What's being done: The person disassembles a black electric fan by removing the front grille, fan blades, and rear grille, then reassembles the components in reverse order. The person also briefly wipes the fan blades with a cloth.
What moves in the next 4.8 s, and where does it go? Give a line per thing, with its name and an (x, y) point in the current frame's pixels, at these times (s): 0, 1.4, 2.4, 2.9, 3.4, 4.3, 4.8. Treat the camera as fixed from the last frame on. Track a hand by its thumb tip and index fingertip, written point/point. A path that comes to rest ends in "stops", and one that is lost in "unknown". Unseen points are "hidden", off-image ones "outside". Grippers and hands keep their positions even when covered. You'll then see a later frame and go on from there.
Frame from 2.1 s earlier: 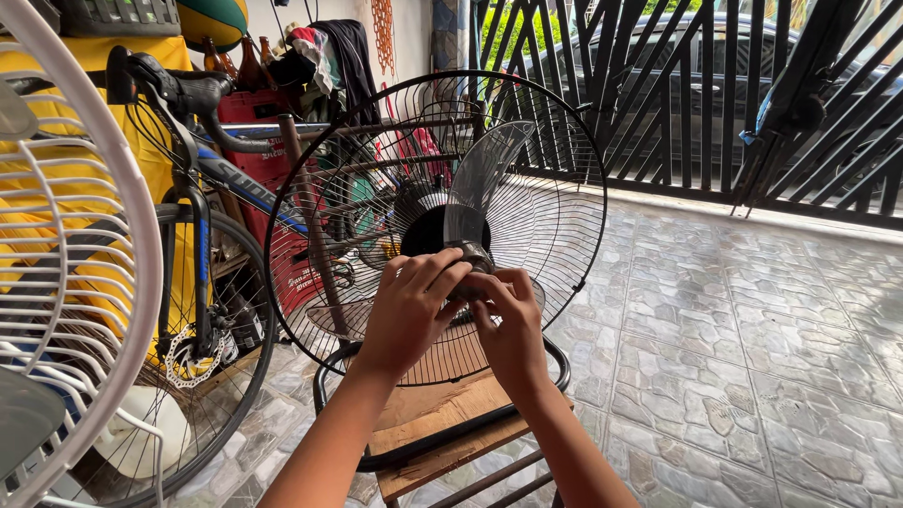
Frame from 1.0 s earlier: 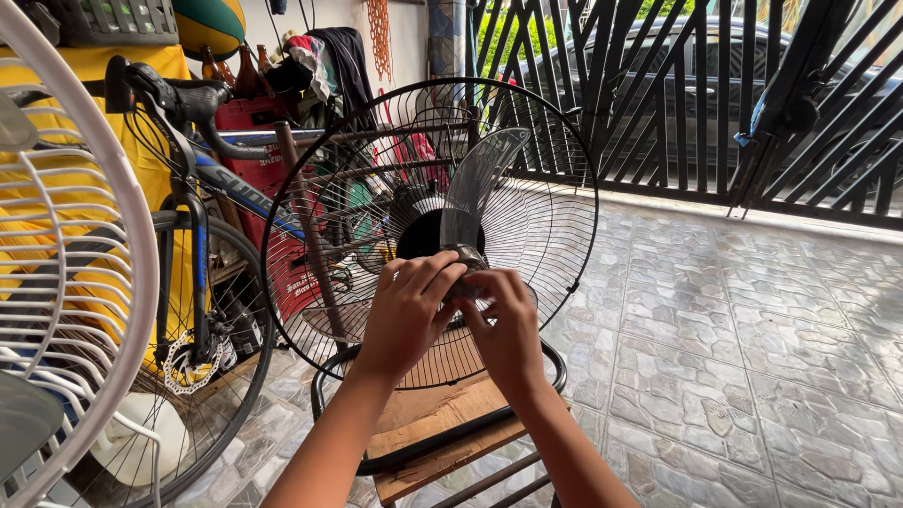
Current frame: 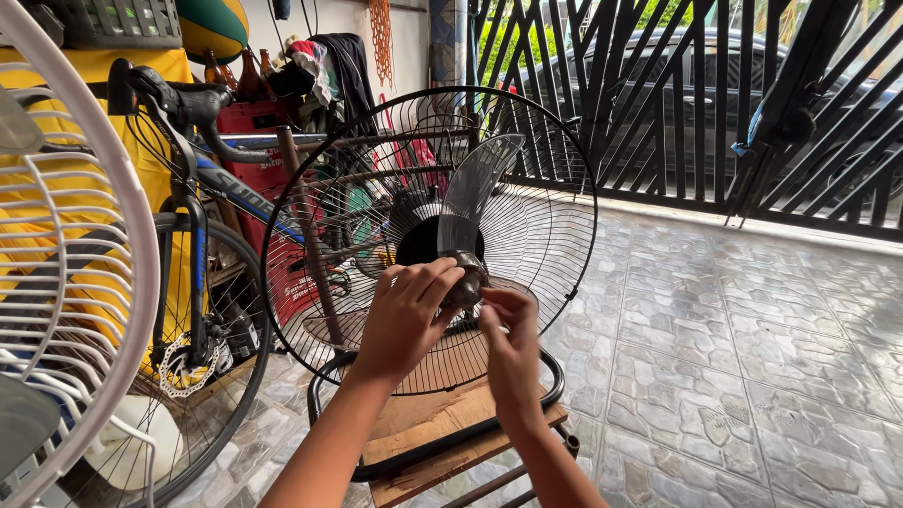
black fan blade cap nut: (473, 294) (469, 294) (466, 293) (458, 290) (465, 285) (465, 284) (411, 203)
left hand: (462, 309)/(459, 266) (454, 308)/(464, 272) (390, 306)/(392, 303) (390, 297)/(383, 295) (383, 299)/(388, 298) (392, 292)/(385, 289) (450, 232)/(439, 220)
right hand: (486, 307)/(487, 292) (454, 302)/(476, 297) (448, 298)/(478, 325) (463, 272)/(432, 312) (455, 285)/(465, 329) (486, 269)/(486, 267) (477, 269)/(483, 255)

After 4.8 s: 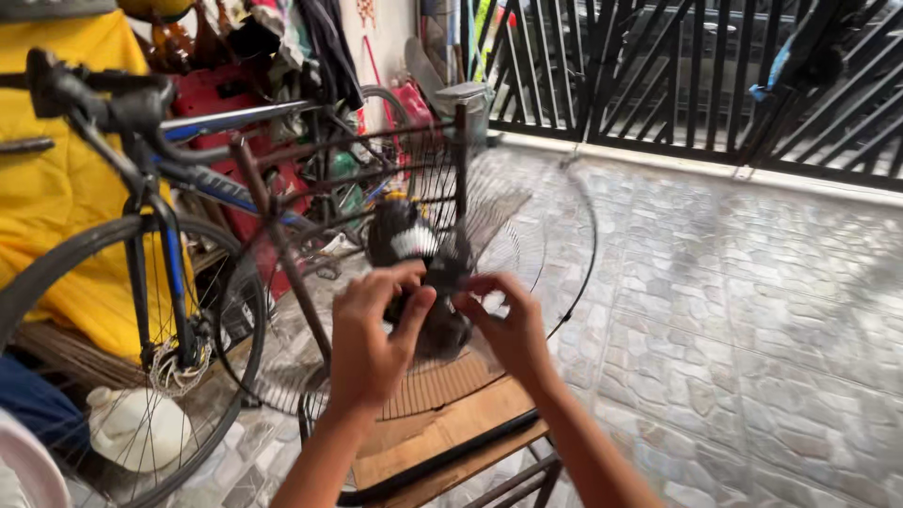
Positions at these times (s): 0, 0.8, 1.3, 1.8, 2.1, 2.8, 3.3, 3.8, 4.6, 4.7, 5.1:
left hand: (431, 292)/(420, 272) outside unknown
right hand: (467, 301)/(474, 285) outside unknown

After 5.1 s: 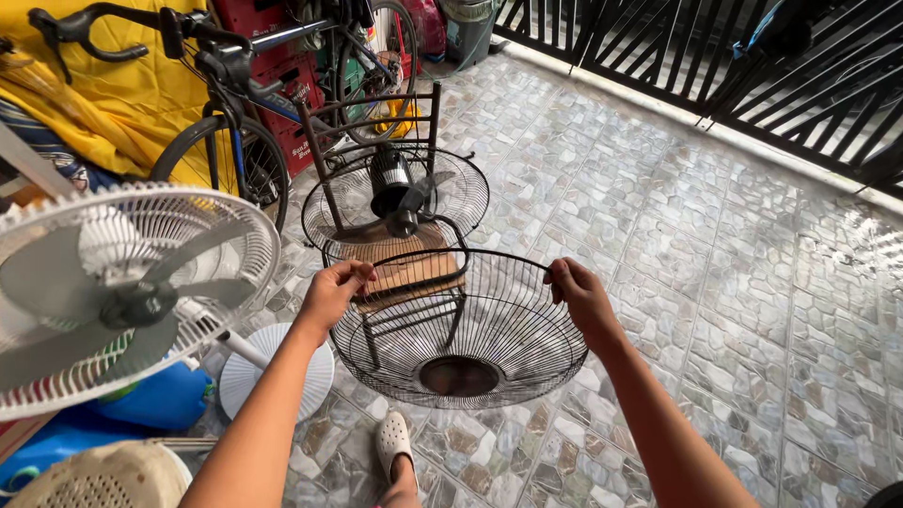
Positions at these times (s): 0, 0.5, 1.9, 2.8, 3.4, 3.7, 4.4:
black wire front fan grille: (459, 333) (407, 264) (409, 234) (404, 230) stops
left hand: (369, 269)/(375, 279) (384, 225)/(388, 229) (387, 219)/(380, 229) (383, 209)/(377, 207) (380, 184)/(374, 171) (379, 183)/(374, 178) (414, 198)/(395, 157)
right hand: (558, 262)/(547, 284) (466, 266)/(477, 232) (460, 241)/(466, 220) (456, 234)/(467, 202) (464, 203)/(474, 185) (474, 195)/(479, 186) (473, 191)/(479, 190)

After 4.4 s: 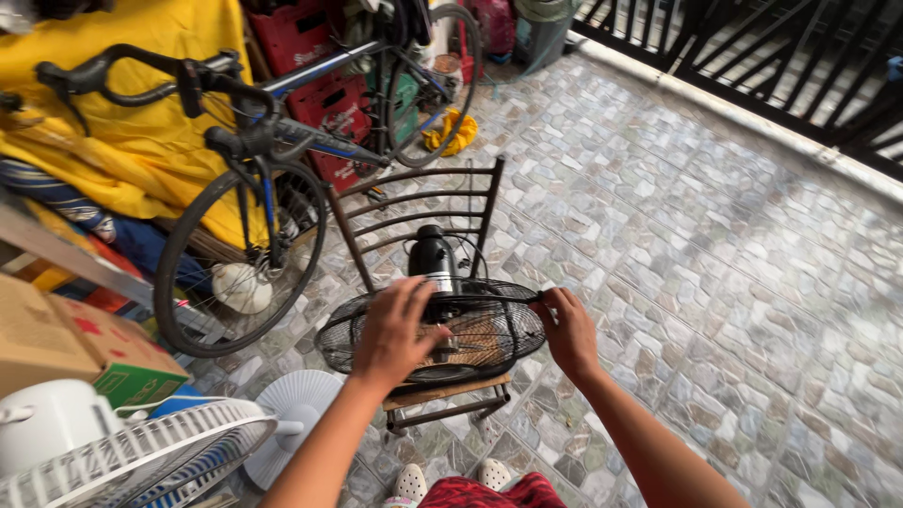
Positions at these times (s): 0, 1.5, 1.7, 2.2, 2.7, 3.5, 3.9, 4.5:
black wire front fan grille: (440, 336) (438, 335) (437, 334) (436, 343) (428, 342) (439, 346) (436, 340) (421, 352)
left hand: (454, 328)/(432, 279) (452, 352)/(462, 264) (453, 348)/(460, 272) (459, 342)/(464, 280) (360, 294)/(352, 306) (439, 357)/(444, 265) (437, 356)/(446, 273) (463, 361)/(485, 264)
right hand: (534, 304)/(541, 302) (505, 347)/(535, 292) (505, 348)/(537, 293) (471, 366)/(474, 266) (458, 354)/(466, 274) (462, 352)/(467, 277) (491, 345)/(493, 263) (492, 352)/(497, 282)

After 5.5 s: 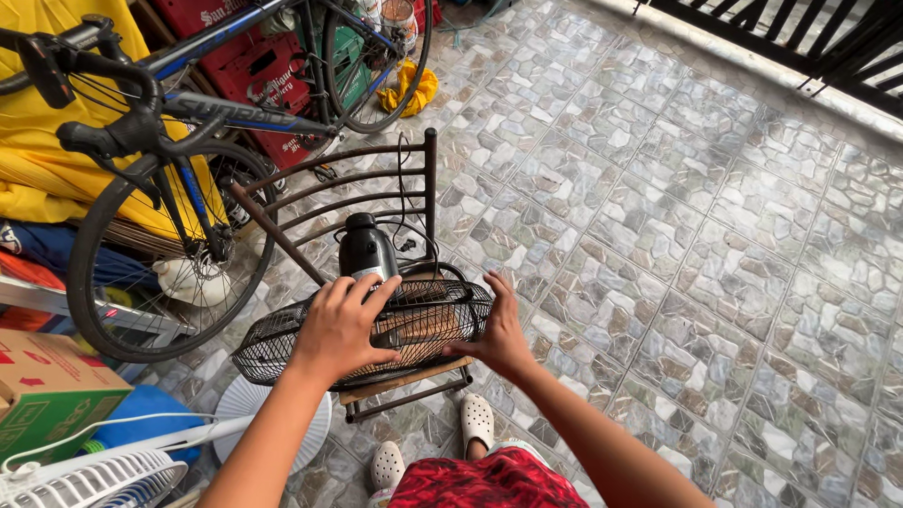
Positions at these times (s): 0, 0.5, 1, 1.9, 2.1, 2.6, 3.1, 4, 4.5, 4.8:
left hand: (398, 361)/(400, 273) (405, 366)/(404, 280) (385, 383)/(378, 296) (385, 370)/(379, 300) (386, 365)/(378, 301) (386, 360)/(375, 299) (405, 366)/(418, 263) (402, 358)/(416, 281) (400, 360)/(414, 282) (395, 345)/(393, 287)
right hand: (444, 352)/(490, 275) (441, 351)/(476, 301) (452, 358)/(481, 309) (453, 352)/(488, 302) (457, 341)/(497, 296) (451, 346)/(474, 290) (453, 347)/(473, 295) (454, 348)/(469, 288) (444, 353)/(458, 281) (403, 373)/(391, 268)

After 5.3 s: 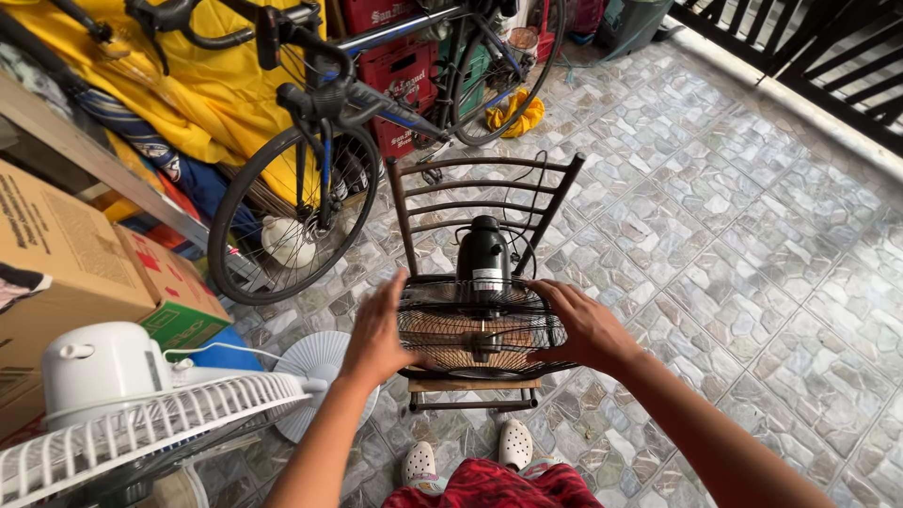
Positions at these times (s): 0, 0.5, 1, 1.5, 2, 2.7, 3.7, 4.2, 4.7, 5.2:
left hand: (436, 364)/(400, 270) (428, 356)/(414, 281) (430, 357)/(403, 278) (421, 358)/(358, 311) (416, 358)/(365, 322) (415, 305)/(408, 301) (437, 356)/(407, 295) stops
right hand: (530, 362)/(529, 280) (470, 385)/(441, 283) (451, 360)/(432, 284) (453, 358)/(429, 285) (453, 361)/(428, 289) (452, 361)/(425, 288) (450, 361)/(428, 290) (444, 365)/(429, 291) (446, 364)/(429, 291) (464, 366)/(433, 277)

